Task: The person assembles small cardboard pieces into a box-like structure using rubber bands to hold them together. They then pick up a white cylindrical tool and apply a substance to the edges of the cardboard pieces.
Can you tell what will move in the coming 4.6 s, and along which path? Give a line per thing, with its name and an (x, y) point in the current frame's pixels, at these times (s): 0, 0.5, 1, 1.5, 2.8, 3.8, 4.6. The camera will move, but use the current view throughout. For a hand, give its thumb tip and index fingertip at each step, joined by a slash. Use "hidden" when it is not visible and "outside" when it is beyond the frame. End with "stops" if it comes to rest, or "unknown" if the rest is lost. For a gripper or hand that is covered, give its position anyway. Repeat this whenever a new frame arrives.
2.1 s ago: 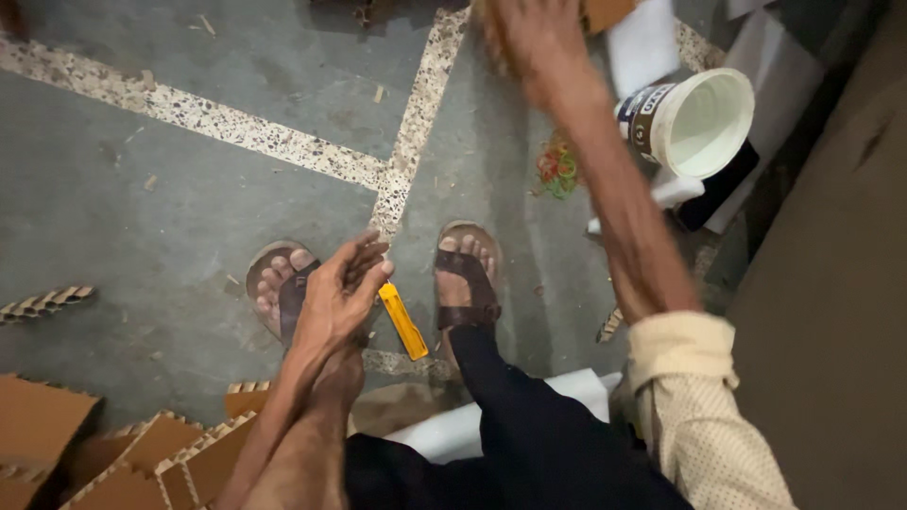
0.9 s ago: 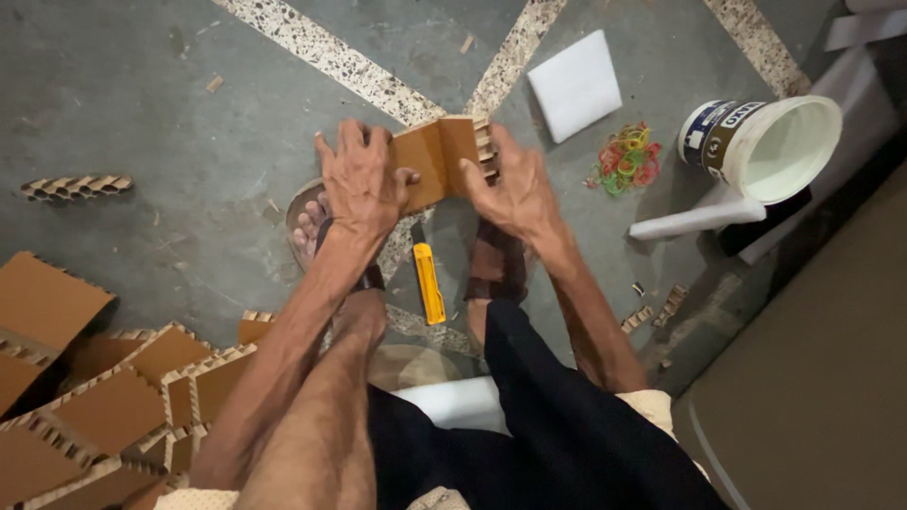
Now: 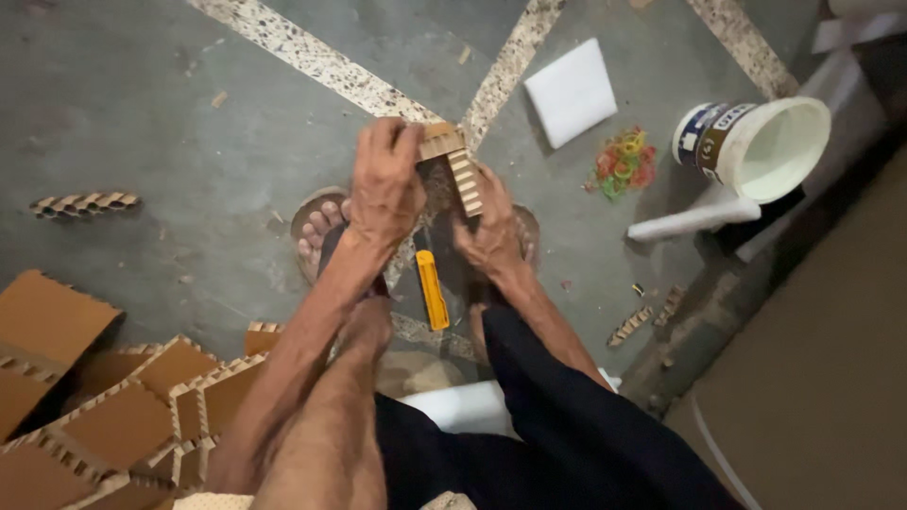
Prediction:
folded honeycomb cardboard piece: (444, 147) (442, 137) (447, 136) (450, 139) (438, 139) (452, 131) (468, 156)
green rubber band: hidden hidden hidden (628, 174) (459, 211) hidden (466, 155)
left hand: (411, 162)/(421, 124) (468, 175)/(425, 124) (468, 174)/(427, 122) (470, 179)/(431, 124) (462, 223)/(458, 181) (403, 167)/(405, 129) (438, 172)/(421, 149)
right hand: (464, 211)/(472, 165) (464, 195)/(473, 147) (555, 180)/(562, 160) (620, 172)/(624, 168) (482, 222)/(481, 213) (475, 198)/(481, 140) (479, 171)/(483, 194)

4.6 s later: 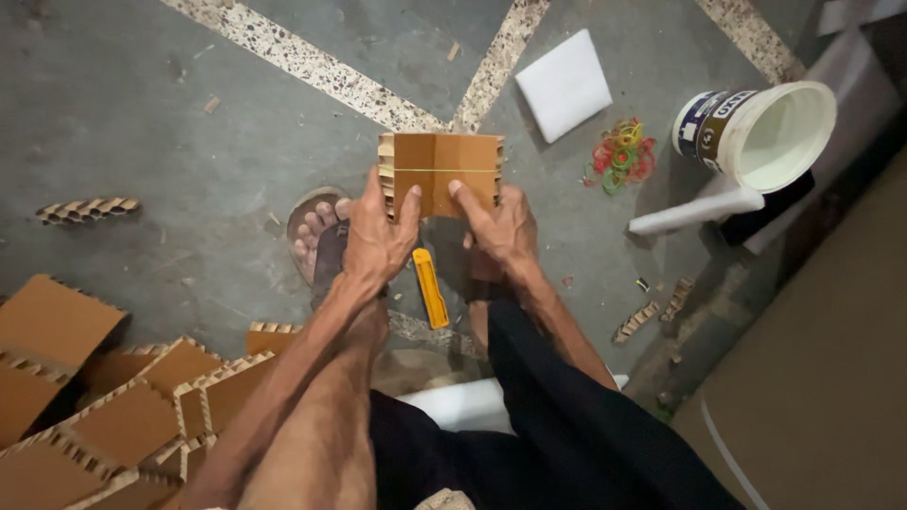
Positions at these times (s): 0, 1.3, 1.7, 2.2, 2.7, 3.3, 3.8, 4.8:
folded honeycomb cardboard piece: hidden outside outside (442, 154) (408, 142) (423, 132) (424, 131) (408, 146)
green rubber band: hidden hidden hidden hidden hidden hidden (629, 179) (470, 196)
left hand: (413, 189)/(396, 167) (425, 217)/(400, 169) (390, 190)/(333, 125) (381, 185)/(376, 160) (389, 165)/(372, 121) (436, 160)/(380, 92) (443, 160)/(384, 87) (422, 180)/(370, 110)
right hand: (454, 185)/(461, 207) outside outside (504, 184)/(493, 121) (432, 198)/(439, 134) (483, 179)/(454, 136) (624, 182)/(636, 180) (484, 202)/(485, 200)

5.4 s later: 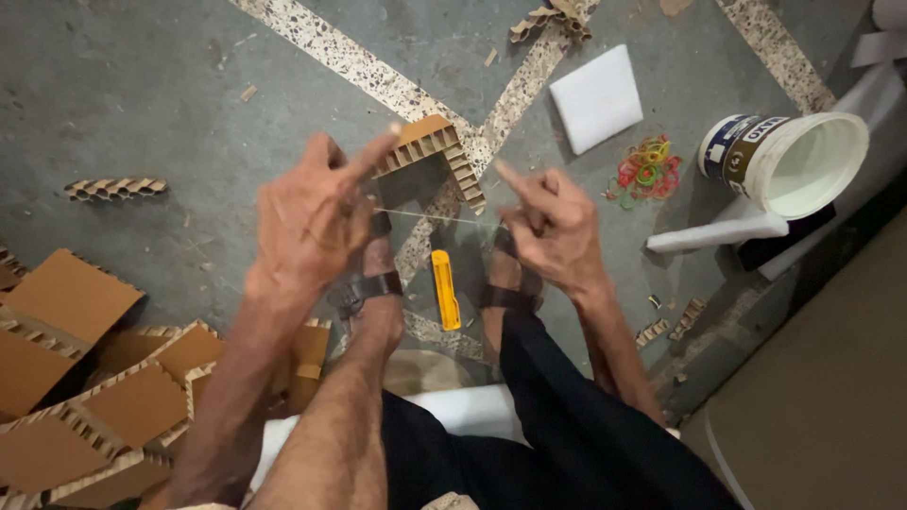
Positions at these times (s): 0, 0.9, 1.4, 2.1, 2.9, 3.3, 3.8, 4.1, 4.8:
folded honeycomb cardboard piece: (435, 146) (511, 58) hidden hidden hidden hidden hidden hidden hidden
green rubber band: (432, 217) (504, 108) hidden hidden outside outside outside outside hidden
left hand: (354, 184)/(396, 132) (414, 114)/(415, 69) unknown
right hand: (498, 221)/(494, 170) (519, 140)/(529, 81) unknown

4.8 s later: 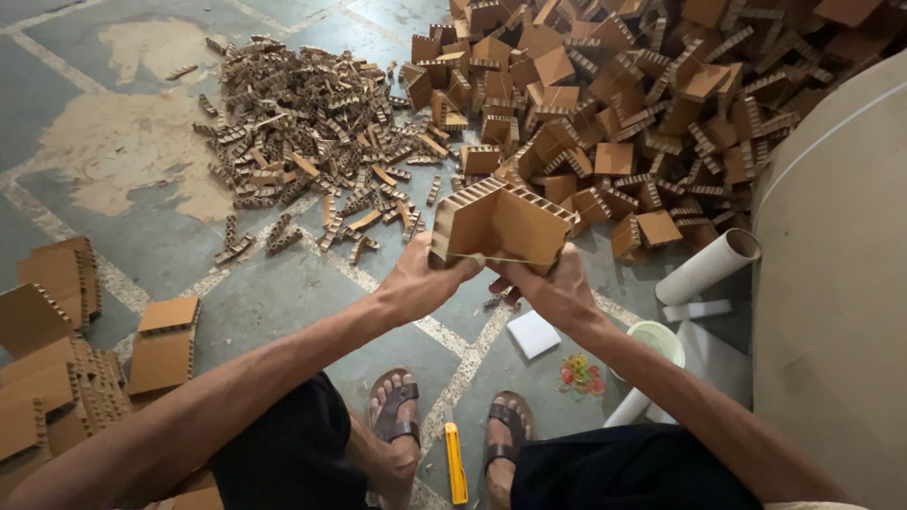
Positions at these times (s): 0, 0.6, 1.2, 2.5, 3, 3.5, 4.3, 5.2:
folded honeycomb cardboard piece: (499, 224) (495, 224) (494, 221) (474, 277) (470, 278) (468, 279) (470, 272) (469, 231)
green rubber band: (496, 259) (492, 255) (494, 259) (464, 303) (460, 305) (458, 307) (469, 299) (476, 241)
left hand: (477, 263)/(474, 265) (474, 263)/(470, 267) (480, 271)/(461, 257) (488, 267)/(461, 231) (491, 269)/(464, 243) (489, 275)/(464, 245) (437, 281)/(435, 220) (440, 229)/(435, 244)
right hand: (498, 258)/(494, 247) (502, 254)/(496, 240) (500, 260)/(500, 249) (492, 291)/(500, 295) (488, 292)/(503, 298) (488, 294)/(502, 301) (487, 283)/(492, 286) (502, 251)/(502, 253)

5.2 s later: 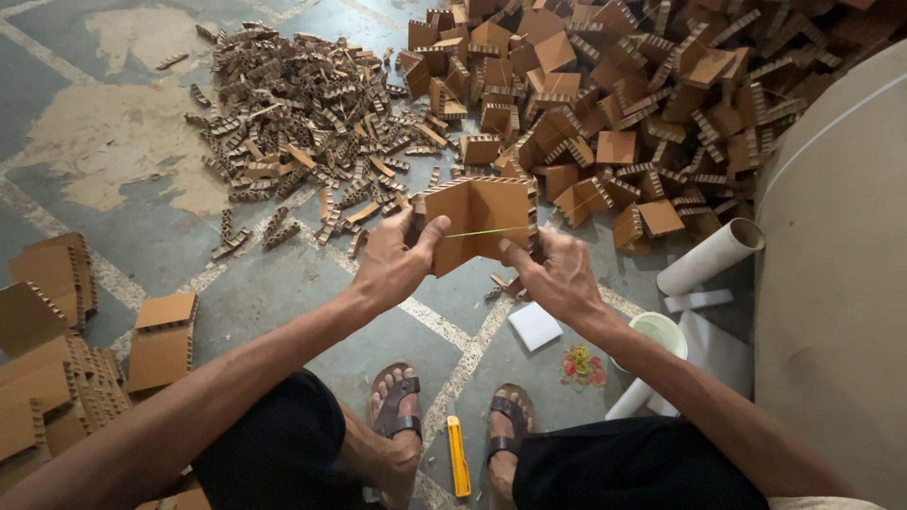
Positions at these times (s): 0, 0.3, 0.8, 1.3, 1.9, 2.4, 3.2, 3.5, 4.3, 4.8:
folded honeycomb cardboard piece: (475, 222) (478, 217) (481, 364) hidden hidden hidden hidden hidden hidden hidden
notched flat cardboard piece: hidden hidden hidden hidden outside outside outside outside (6, 459) (6, 459)
notched flat cardboard piece: hidden hidden hidden hidden outside outside outside outside outside (165, 430)
left hand: (445, 220)/(440, 235) (444, 219)/(450, 239) (434, 216)/(374, 177) (429, 246)/(416, 220) (104, 476)/(86, 473) (98, 484)/(11, 498) outside outside outside/(200, 496) (171, 421)/(144, 409)
right hand: (508, 243)/(507, 245) (508, 241)/(507, 243) (512, 325)/(520, 336) (518, 288)/(511, 281) (485, 354)/(480, 339) (491, 359)/(489, 342) (496, 355)/(492, 333) (490, 358)/(488, 335) (490, 352)/(491, 333) (483, 350)/(486, 333)

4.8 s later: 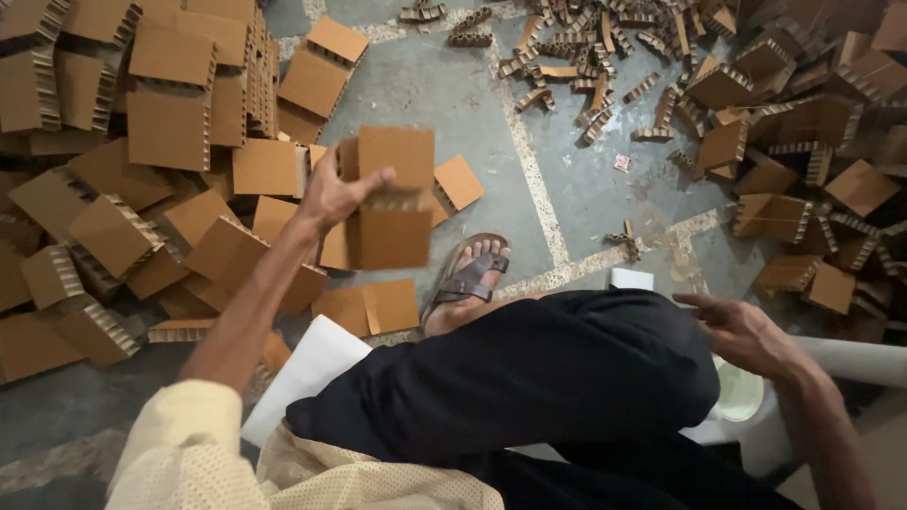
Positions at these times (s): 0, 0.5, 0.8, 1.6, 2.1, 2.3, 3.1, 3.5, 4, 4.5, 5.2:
notched flat cardboard piece: (394, 195) (457, 180) stops
notched flat cardboard piece: (300, 234) (305, 238) (306, 240) (386, 188) stops
creased flat cardboard piece: (366, 307) (366, 307) (366, 307) (372, 326) (369, 334) (369, 332) (347, 283) (419, 181) (426, 220) stops
notched flat cardboard piece: (255, 266) (255, 266) (255, 266) (255, 266) (255, 266) (255, 266) (255, 266) (255, 266) (238, 288) (236, 288) (258, 256)
left hand: (389, 185)/(356, 150) (331, 281)/(341, 215) (334, 263)/(345, 205) (352, 337)/(354, 294) (361, 356)/(349, 304) (364, 360)/(355, 310) (353, 291)/(340, 263) (395, 190)/(354, 136) (283, 314)/(261, 251) (270, 313)/(268, 268) (302, 264)/(279, 242)

